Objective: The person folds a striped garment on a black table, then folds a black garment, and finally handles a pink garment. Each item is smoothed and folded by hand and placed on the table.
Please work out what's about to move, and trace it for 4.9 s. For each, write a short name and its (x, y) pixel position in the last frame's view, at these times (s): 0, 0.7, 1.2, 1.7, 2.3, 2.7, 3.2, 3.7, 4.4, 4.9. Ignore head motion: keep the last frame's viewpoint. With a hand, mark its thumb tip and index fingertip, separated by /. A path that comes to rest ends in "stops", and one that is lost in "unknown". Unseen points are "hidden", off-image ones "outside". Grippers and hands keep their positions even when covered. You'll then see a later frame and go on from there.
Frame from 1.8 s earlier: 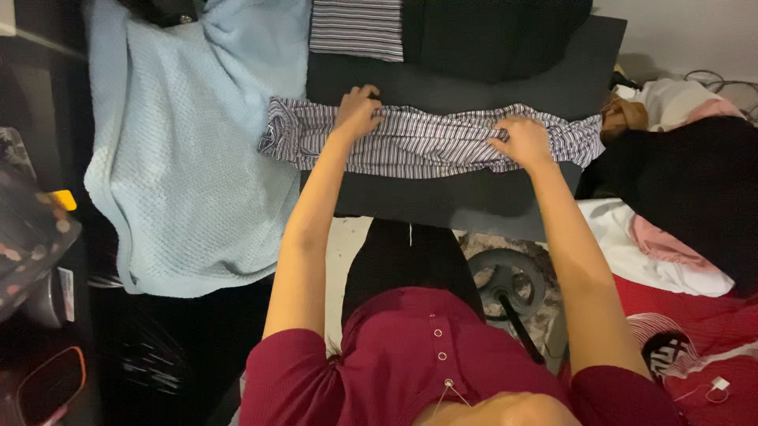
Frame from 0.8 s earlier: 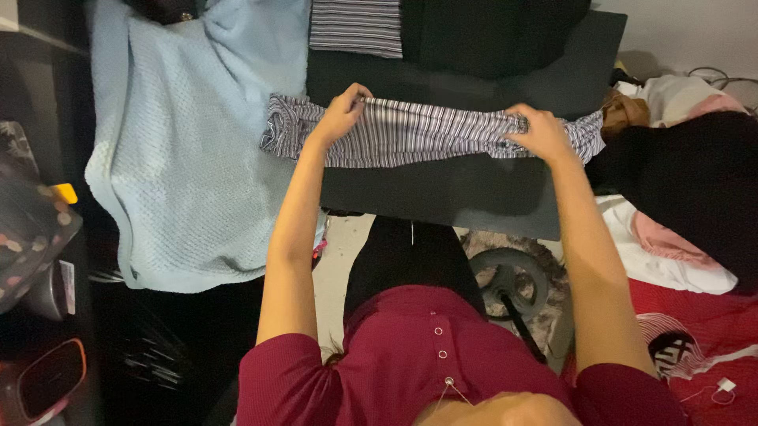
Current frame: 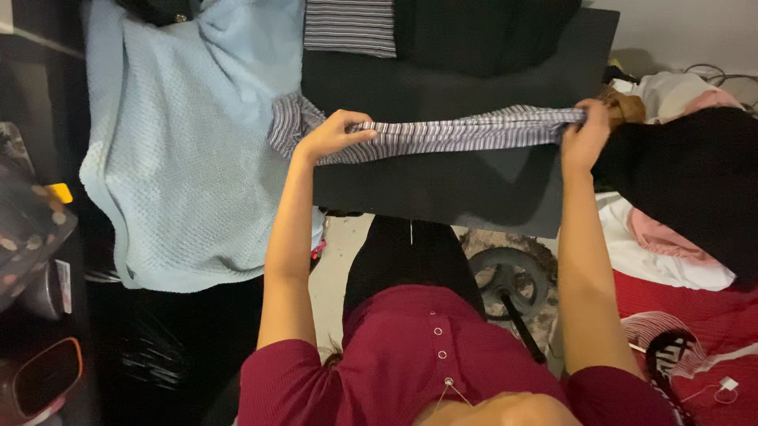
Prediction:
striped drawstring pants: (436, 135) (451, 140) (455, 147) (433, 145) (442, 133) (428, 137) (446, 142) (450, 145) (446, 141) (459, 144)
left hand: (375, 135)/(369, 136) (395, 135)/(388, 132) (350, 129)/(346, 131) (317, 112)/(309, 109) (335, 86)/(335, 75) (467, 106)/(472, 93) (483, 112)/(487, 101) (488, 129)/(497, 122) (517, 119)/(515, 108) (535, 140)/(537, 117)
right hand: (579, 121)/(581, 107) (623, 137)/(620, 123) (615, 167)/(629, 157) (544, 130)/(563, 134) (562, 101)/(565, 92) (574, 140)/(580, 139) (577, 180)/(577, 182) (573, 169)/(580, 166) (609, 145)/(597, 148) (627, 126)/(640, 122)

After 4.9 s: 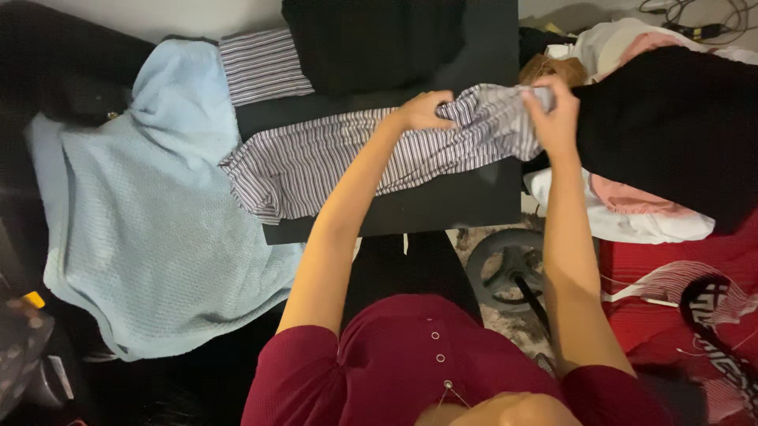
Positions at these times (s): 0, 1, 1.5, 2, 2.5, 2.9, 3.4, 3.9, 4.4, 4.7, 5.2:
striped drawstring pants: (379, 154) (383, 143) (380, 142) (372, 147) (370, 151) (368, 150) (368, 154) (366, 166) (363, 164) (362, 164) (359, 152)
left hand: (453, 128)/(452, 104) (494, 67)/(508, 59) (445, 156)/(443, 150) (411, 172)/(410, 169) (407, 185)/(409, 181) (402, 191)/(402, 184) (400, 193)/(401, 186) (387, 181)/(389, 171) (355, 130)/(351, 120) (352, 133)/(348, 125) (334, 112)/(331, 112)
right hand: (526, 94)/(537, 87) (537, 115)/(539, 117) (550, 129)/(558, 121) (507, 148)/(510, 143) (524, 153)/(528, 154) (494, 166)/(498, 153) (493, 164)/(492, 158) (488, 153)/(486, 143) (462, 116)/(470, 103) (466, 111)/(474, 106) (477, 92)/(487, 90)

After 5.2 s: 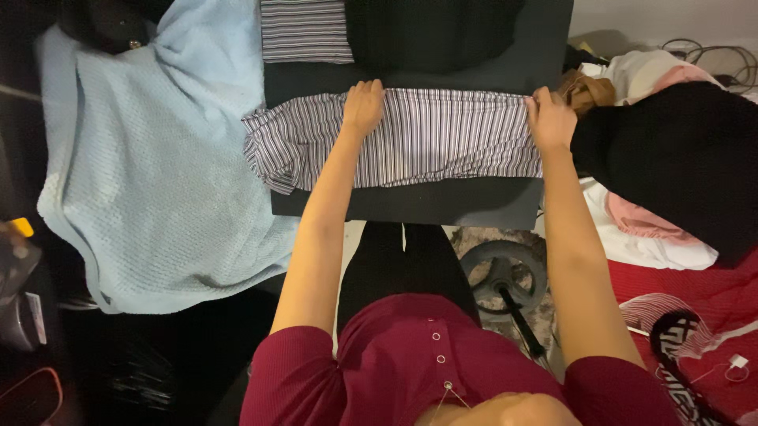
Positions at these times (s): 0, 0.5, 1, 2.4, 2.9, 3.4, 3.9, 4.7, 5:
striped drawstring pants: (398, 137) (404, 139) (404, 137) (403, 134) (406, 136) (406, 138) (421, 141) stops
left hand: (381, 92)/(378, 92) (425, 132)/(429, 103) (434, 141)/(417, 109) (439, 140)/(432, 111) (388, 137)/(370, 109) (369, 134)/(344, 111) (528, 132)/(533, 96) (571, 139)/(560, 123) (566, 136)/(574, 129)
right hand: (528, 99)/(538, 100) (461, 139)/(470, 112) (449, 139)/(457, 110) (441, 137)/(444, 109) (481, 135)/(496, 106) (535, 139)/(557, 118) (577, 166)/(541, 179) (573, 180)/(575, 176) (570, 178)/(595, 170)

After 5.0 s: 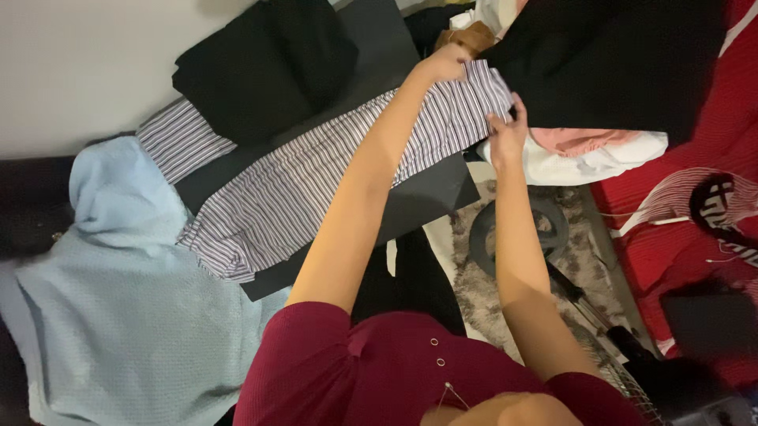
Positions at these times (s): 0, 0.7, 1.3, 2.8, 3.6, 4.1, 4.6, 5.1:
striped drawstring pants: (343, 163) (325, 170) (314, 175) (315, 168) stops
left hand: (466, 81)/(472, 69) (430, 74)/(449, 74) (375, 115)/(386, 113) (384, 75)/(380, 74) (406, 142)/(401, 114) (400, 168)/(399, 158) (387, 167)/(390, 157) (404, 78)/(401, 70)
right hand: (490, 119)/(511, 97) (471, 125)/(472, 118) (404, 163)/(401, 154) (442, 146)/(446, 143) (414, 163)/(416, 160) (415, 164)/(417, 160) (411, 169)/(418, 166) (428, 134)/(440, 132)

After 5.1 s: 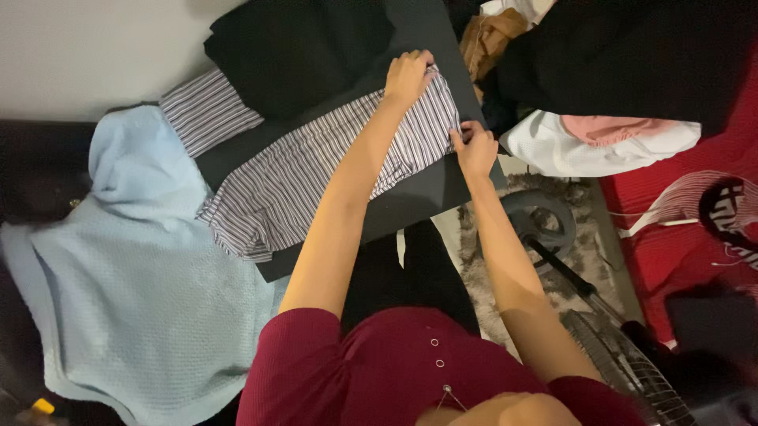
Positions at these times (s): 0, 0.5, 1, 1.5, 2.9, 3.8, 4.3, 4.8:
striped drawstring pants: (332, 160) (335, 161) (341, 159) (361, 148) (328, 162) (335, 162) (340, 159) (366, 148)
left hand: (432, 72)/(429, 63) (420, 85)/(447, 81) (429, 68)/(437, 63) (470, 45)/(478, 43) (384, 84)/(385, 80) (411, 82)/(429, 72) (425, 74)/(428, 77) (465, 62)/(478, 61)
right hand: (452, 131)/(465, 129) (459, 131)/(467, 130) (464, 135)/(469, 133) (500, 123)/(509, 118) (426, 156)/(432, 151) (448, 149)/(461, 138) (452, 144)/(465, 139) (492, 133)/(507, 131)

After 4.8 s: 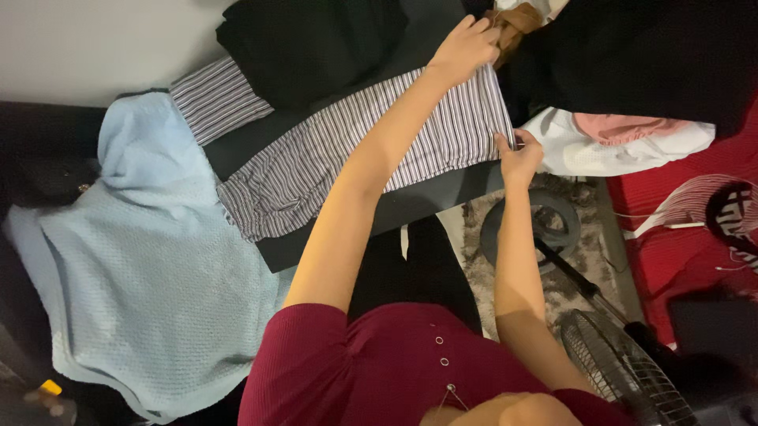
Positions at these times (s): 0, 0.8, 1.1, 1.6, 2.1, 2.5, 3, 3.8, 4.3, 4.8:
striped drawstring pants: (370, 144) (332, 162) (331, 160) (327, 157) (329, 156) (329, 156) (332, 158) (335, 159) (383, 141) (360, 158)
left hand: (475, 60)/(487, 60) (376, 93)/(384, 94) (356, 111)/(360, 112) (407, 96)/(407, 81) (402, 73)/(399, 72) (385, 93)/(382, 83) (368, 97)/(367, 94) (419, 94)/(421, 96) (469, 72)/(478, 71) (384, 103)/(394, 102)
right hand: (498, 134)/(513, 132) (416, 173)/(420, 161) (390, 181)/(393, 165) (425, 177)/(422, 162) (429, 180)/(430, 178) (400, 191)/(404, 176) (396, 191)/(399, 189) (437, 159)/(443, 157) (496, 141)/(504, 142) (421, 176)/(424, 167)

